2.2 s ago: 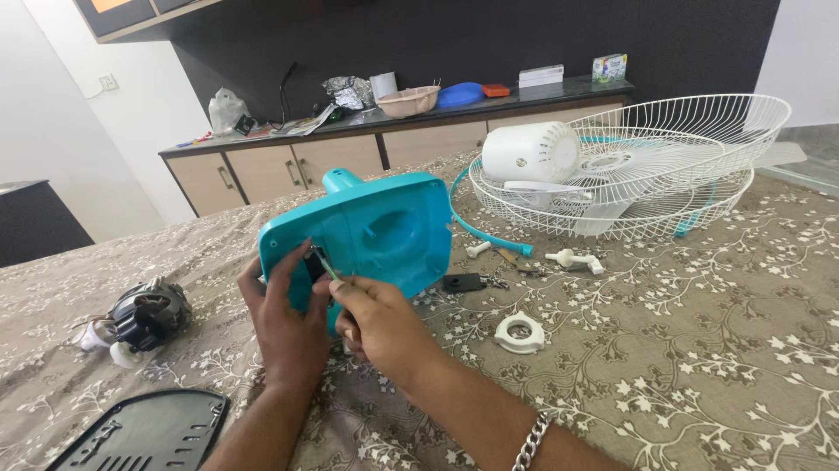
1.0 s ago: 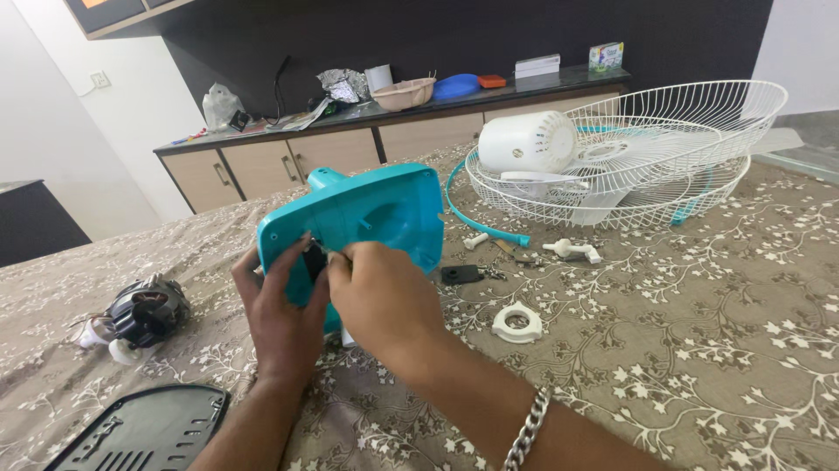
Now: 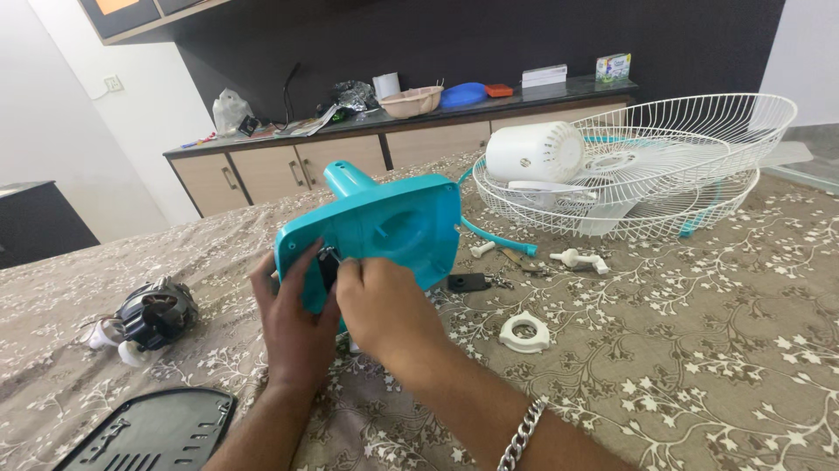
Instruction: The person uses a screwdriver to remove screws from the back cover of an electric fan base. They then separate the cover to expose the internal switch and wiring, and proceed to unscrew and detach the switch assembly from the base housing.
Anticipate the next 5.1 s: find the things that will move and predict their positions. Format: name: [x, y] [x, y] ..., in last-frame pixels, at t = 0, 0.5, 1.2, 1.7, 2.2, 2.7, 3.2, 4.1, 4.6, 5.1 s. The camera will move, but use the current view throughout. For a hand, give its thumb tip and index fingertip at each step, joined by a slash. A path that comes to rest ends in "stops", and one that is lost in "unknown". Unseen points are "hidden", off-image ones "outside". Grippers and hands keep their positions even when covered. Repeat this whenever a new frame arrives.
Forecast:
green-handled screwdriver: [338, 260] [353, 279] [357, 249] [363, 248] [359, 246] [353, 244] [349, 242] [324, 248] [349, 242] [389, 277]
black switch assembly with white capacitor: [328, 268] [327, 269] [325, 272] [328, 275] [327, 275] [327, 264] [326, 276] [322, 267] [321, 261] [313, 258]
left hand: [336, 292]/[317, 244] [336, 293]/[318, 247] [343, 291]/[316, 248] [342, 289]/[314, 250] [345, 289]/[314, 249] [343, 290]/[317, 247] [344, 288]/[316, 249] [340, 289]/[311, 251] [335, 286]/[306, 241] [340, 287]/[325, 259]
right hand: [342, 255]/[348, 284] [323, 265]/[338, 266] [326, 245]/[334, 261] [326, 250]/[344, 274] [323, 255]/[343, 261] [318, 266]/[346, 253] [321, 256]/[343, 259] [327, 268]/[336, 245] [327, 273]/[342, 253] [362, 288]/[373, 290]

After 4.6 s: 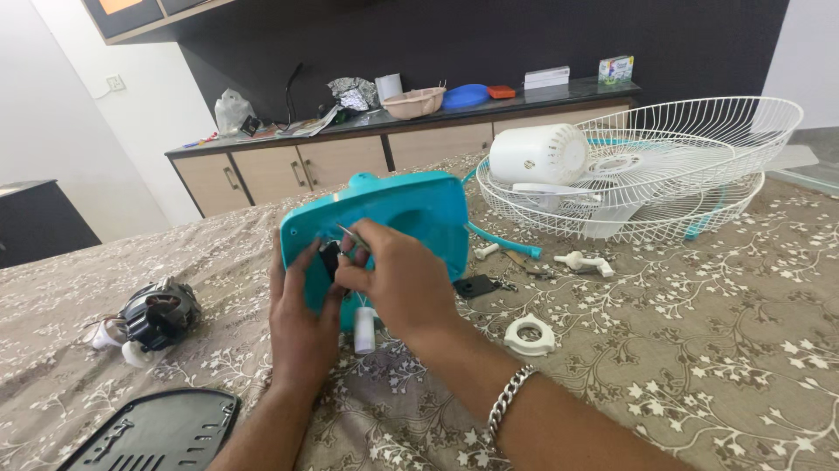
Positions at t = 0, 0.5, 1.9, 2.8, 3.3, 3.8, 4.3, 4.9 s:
teal plastic fan base: [376, 238] [362, 237] [362, 237] [359, 243] stops
green-handled screwdriver: [358, 242] [396, 278] [403, 288] [449, 311] [476, 324] stops
black switch assembly with white capacitor: [330, 260] [322, 257] [322, 257] [322, 257] [322, 257] [319, 251] stops
left hand: [342, 285]/[313, 240] [347, 287]/[332, 259] [225, 389]/[204, 381] [306, 296]/[277, 271] [333, 277]/[281, 246] [341, 263]/[297, 243] [337, 265]/[293, 245] [334, 255]/[295, 234]
right hand: [335, 272]/[350, 253] [369, 288]/[379, 290] [378, 299]/[379, 302] [409, 296]/[426, 272] [376, 334]/[378, 302] [376, 343]/[377, 319] [375, 343]/[380, 327] [372, 342]/[375, 320]

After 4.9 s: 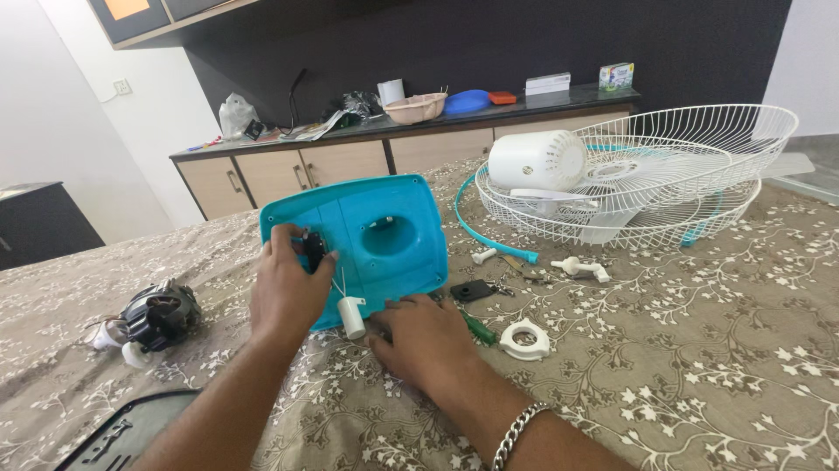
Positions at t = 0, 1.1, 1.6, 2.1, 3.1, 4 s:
black switch assembly with white capacitor: [313, 253] [316, 260] [315, 258] [318, 258] [343, 264] [334, 306]
left hand: [334, 256]/[295, 235] [329, 260]/[295, 237] [326, 292]/[303, 285] [338, 285]/[309, 292] [339, 277]/[347, 267] [331, 280]/[358, 287]
right hand: [372, 342]/[374, 321] [376, 341]/[382, 309] [373, 341]/[381, 311] [376, 344]/[380, 310] [356, 303]/[370, 277] [360, 306]/[359, 311]

